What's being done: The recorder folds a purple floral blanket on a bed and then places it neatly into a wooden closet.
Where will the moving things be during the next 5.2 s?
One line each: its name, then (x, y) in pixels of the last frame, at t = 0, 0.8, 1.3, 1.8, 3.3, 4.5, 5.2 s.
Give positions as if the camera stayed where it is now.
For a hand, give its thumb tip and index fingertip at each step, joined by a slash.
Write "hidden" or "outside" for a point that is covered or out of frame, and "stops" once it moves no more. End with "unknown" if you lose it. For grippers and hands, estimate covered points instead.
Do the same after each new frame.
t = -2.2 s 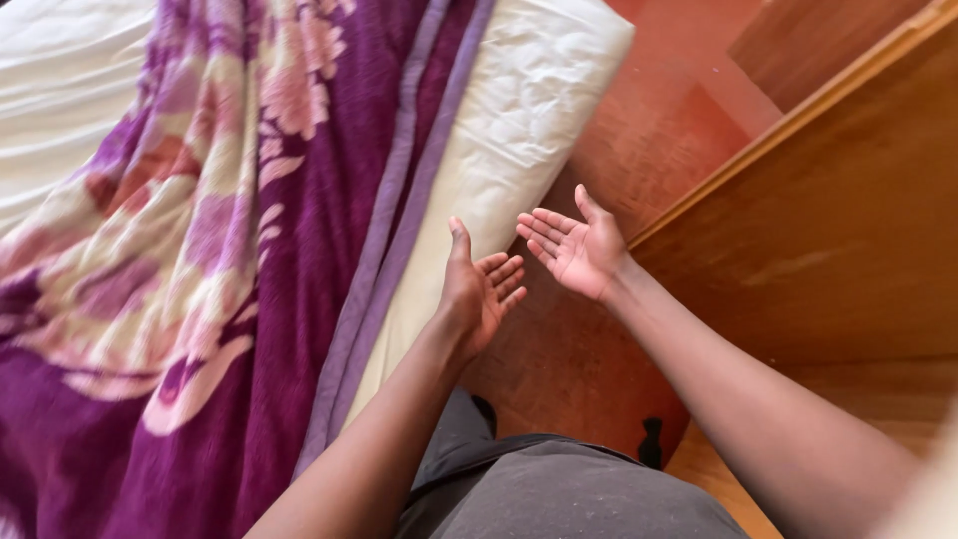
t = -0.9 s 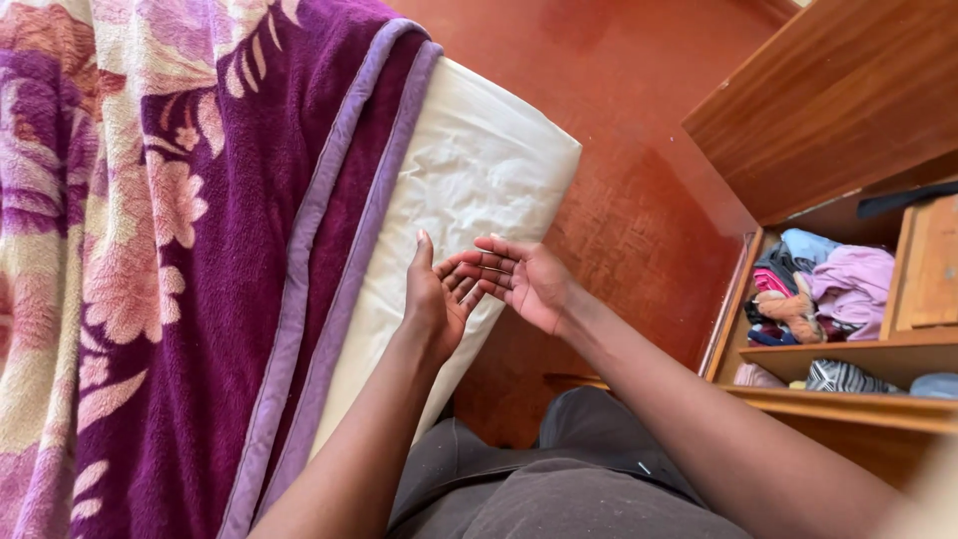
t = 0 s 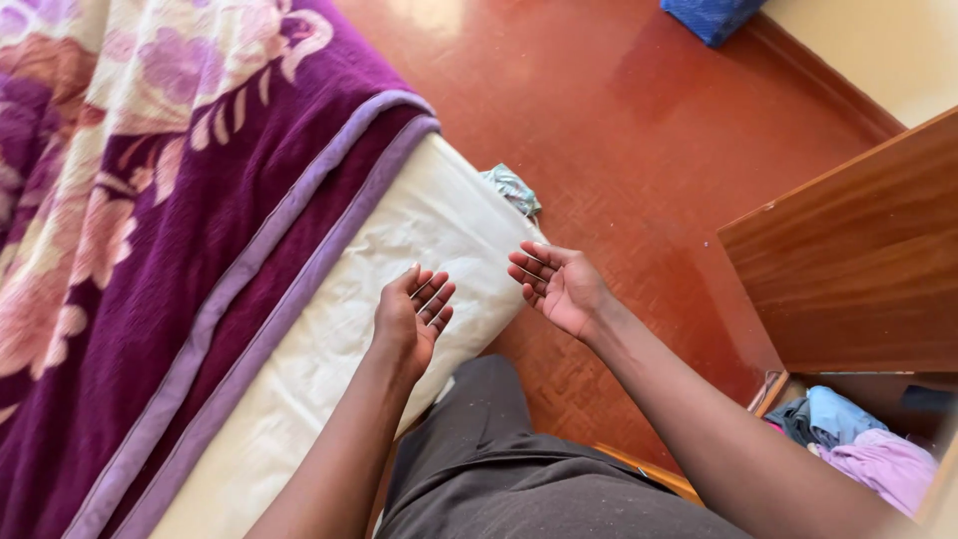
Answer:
purple floral blanket: (150, 210) (150, 210) (150, 210) (262, 144) (393, 3) outside outside
left hand: (415, 265)/(429, 272) (517, 89)/(525, 99) (406, 122)/(413, 127) (386, 123)/(394, 127) (516, 87)/(498, 117) (538, 64)/(539, 90) (566, 55)/(542, 58)
right hand: (539, 247)/(524, 245) (612, 48)/(601, 54) (448, 97)/(424, 83) (424, 120)/(394, 110) (492, 67)/(455, 58) (493, 37)/(507, 33) (497, 30)/(496, 45)

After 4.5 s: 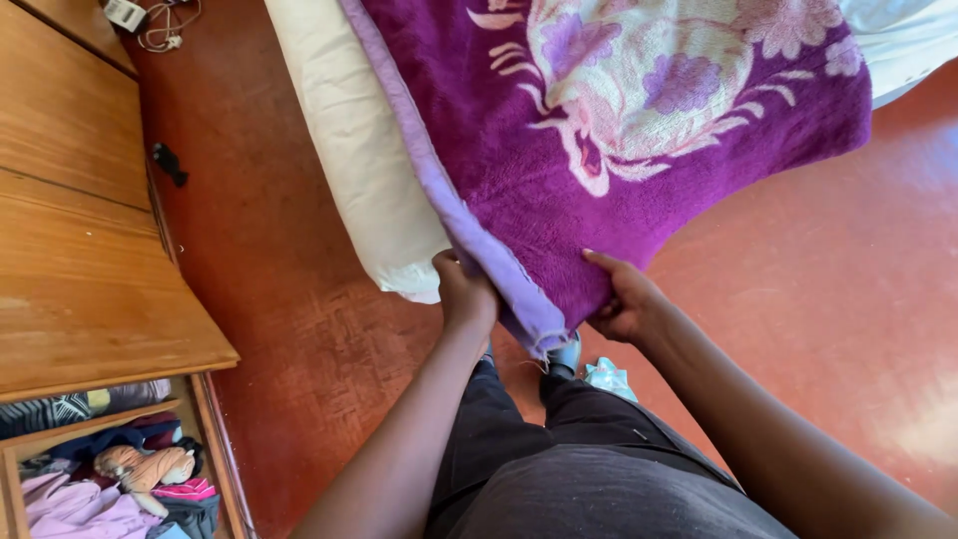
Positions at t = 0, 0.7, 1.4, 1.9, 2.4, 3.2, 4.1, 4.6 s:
purple floral blanket: (599, 127) (618, 123) (642, 99) (620, 112) (548, 248) (646, 169) (625, 138) (642, 113)
left hand: (483, 248)/(466, 252) (489, 290)/(503, 267) (534, 252)/(515, 254) (503, 295)/(494, 270) (454, 422)/(439, 407) (644, 335)/(599, 287) (622, 333)/(599, 284) (595, 266)/(575, 250)
right hand: (585, 249)/(590, 271) (581, 247)/(572, 249) (581, 244)/(578, 253) (683, 193)/(676, 186) (645, 299)/(655, 284) (679, 308)/(671, 290) (723, 240)/(709, 226) (823, 171)/(776, 166)

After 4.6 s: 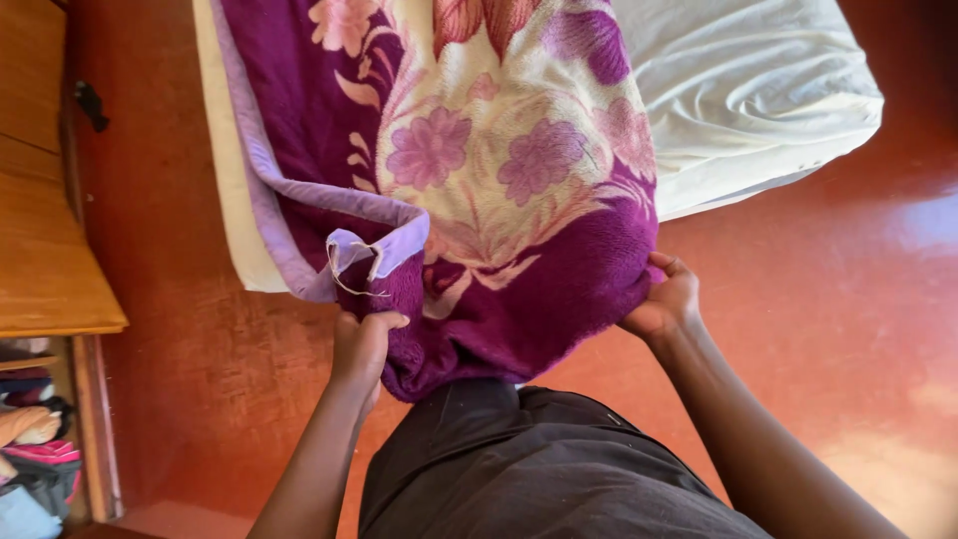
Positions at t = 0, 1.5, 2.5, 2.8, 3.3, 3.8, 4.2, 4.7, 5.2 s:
purple floral blanket: (457, 172) (563, 137) (661, 232) (719, 295) (761, 359) (729, 481) outside outside (713, 476)
left hand: (406, 314)/(399, 292) (634, 293)/(575, 269) outside/(651, 527) outside outside outside outside outside outside
right hand: (654, 256)/(619, 240) (858, 163)/(803, 165) outside outside outside outside outside outside outside

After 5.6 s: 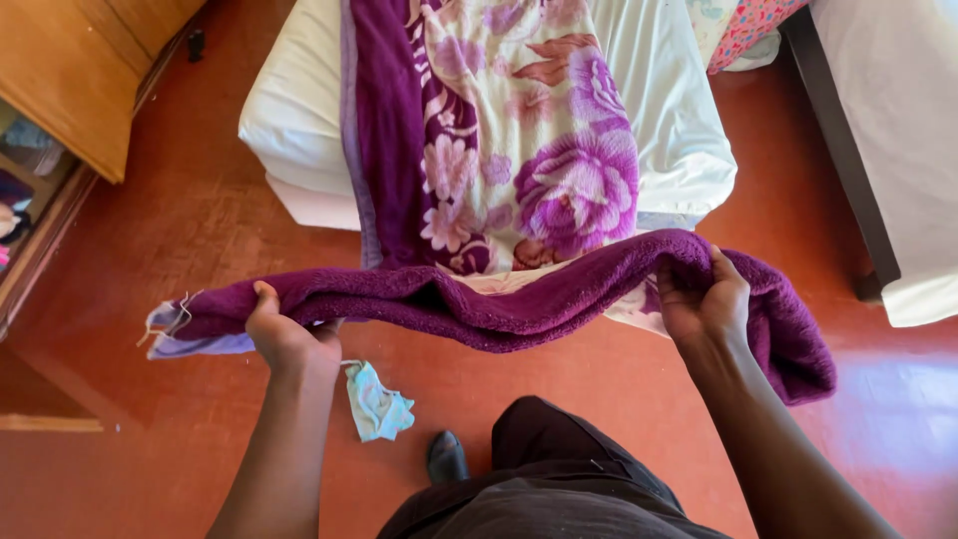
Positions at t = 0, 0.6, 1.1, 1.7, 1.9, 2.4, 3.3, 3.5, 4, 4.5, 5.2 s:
purple floral blanket: (494, 195) (493, 95) (474, 78) (477, 102) (477, 102) (477, 102) (485, 134) (482, 145) (486, 139) (499, 126) (489, 124)
left hand: (259, 282)/(283, 273) (291, 50)/(309, 52) outside/(315, 19) (411, 48)/(412, 55) (454, 77)/(459, 87) (506, 131)/(507, 141) (568, 147)/(566, 209) (578, 138)/(572, 183) (606, 136)/(604, 151) (587, 126)/(586, 161) (472, 163)/(479, 172)
right hand: (714, 248)/(696, 238) (644, 27)/(657, 33) outside/(599, 3) (586, 55)/(584, 62) (614, 101)/(612, 107) (618, 216)/(641, 219) (664, 116)/(660, 131) (676, 106)/(679, 119) (693, 95)/(671, 153) (629, 90)/(617, 110) (686, 40)/(669, 63)

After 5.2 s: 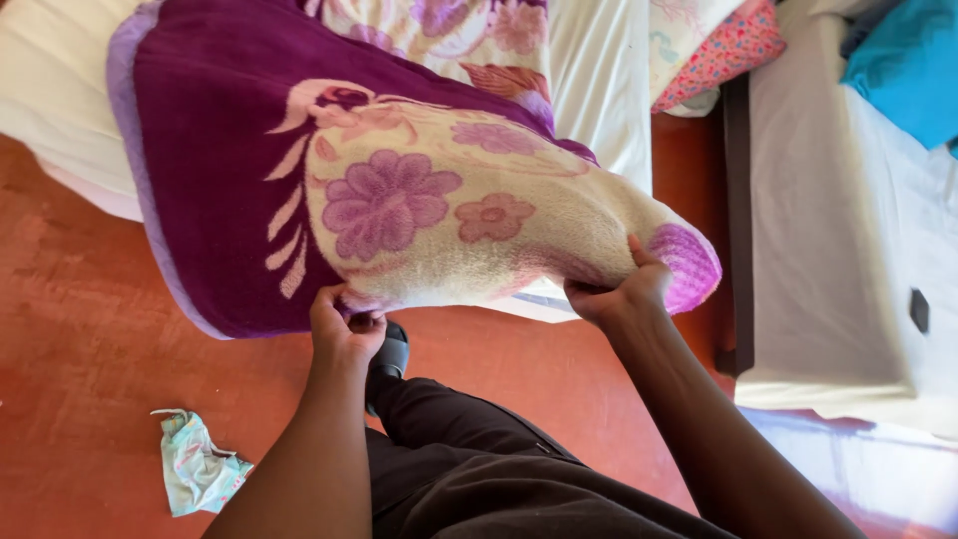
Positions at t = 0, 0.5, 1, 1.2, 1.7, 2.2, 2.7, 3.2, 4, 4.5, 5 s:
purple floral blanket: (389, 172) (390, 180) (390, 179) (394, 173) (376, 184) (370, 213) (385, 216) (383, 259) (267, 409) (318, 241) (340, 97)
left hand: (336, 282)/(347, 287) (253, 267)/(281, 251) (247, 303)/(235, 321) (212, 270)/(213, 268) (178, 304)/(204, 302) (172, 376)/(181, 338) (120, 372)/(167, 367) (131, 417)/(127, 407) outside outside outside/(25, 30)
right hand: (629, 239)/(605, 242) (556, 227)/(542, 257) (545, 259)/(543, 259) (553, 261)/(555, 263) (545, 287)/(540, 284) (532, 326)/(527, 316) (556, 331)/(547, 314) (564, 378)/(554, 354) outside/(495, 518) (524, 371)/(520, 347) (551, 173)/(543, 166)

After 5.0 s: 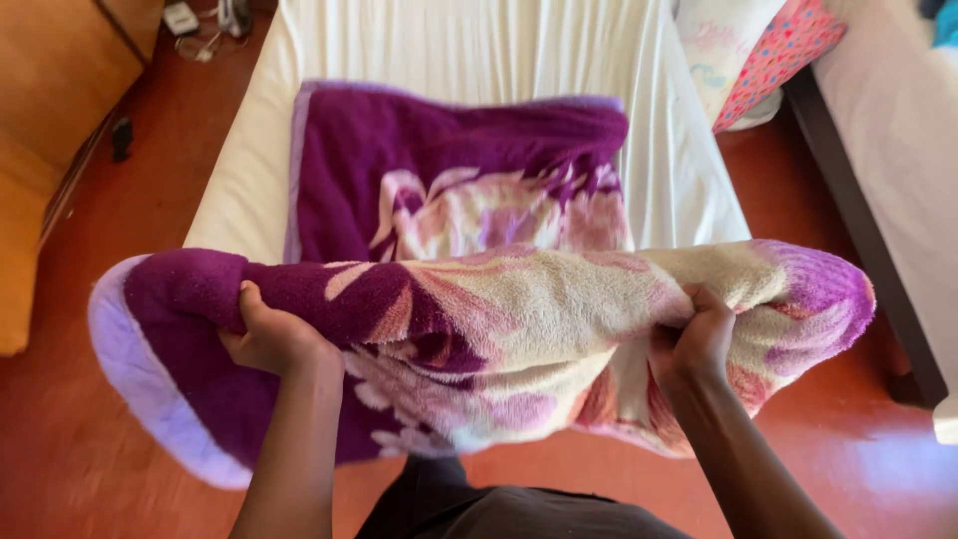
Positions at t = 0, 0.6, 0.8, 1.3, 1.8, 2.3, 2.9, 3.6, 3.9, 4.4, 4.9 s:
purple floral blanket: (472, 277) (460, 158) (460, 158) (460, 158) (503, 164) (509, 170) (537, 135) (519, 136) (514, 138) (532, 130) (510, 156)
left hand: (251, 282)/(236, 303) (358, 94)/(346, 111) (370, 193)/(355, 202) (444, 210)/(444, 216) (516, 239)/(516, 244) (602, 219)/(600, 225) (655, 200)/(700, 153) (630, 227)/(639, 222) (636, 222)/(643, 225) (661, 238)/(687, 203) (584, 228)/(581, 202)
right hand: (688, 289)/(674, 281) (625, 144)/(621, 143) (604, 221)/(602, 224) (654, 235)/(655, 244) (644, 247)/(646, 255) (643, 259)/(654, 261) (669, 227)/(660, 222) (646, 151)/(638, 178) (631, 196)/(623, 208) (691, 196)/(652, 220) (647, 237)/(637, 244)

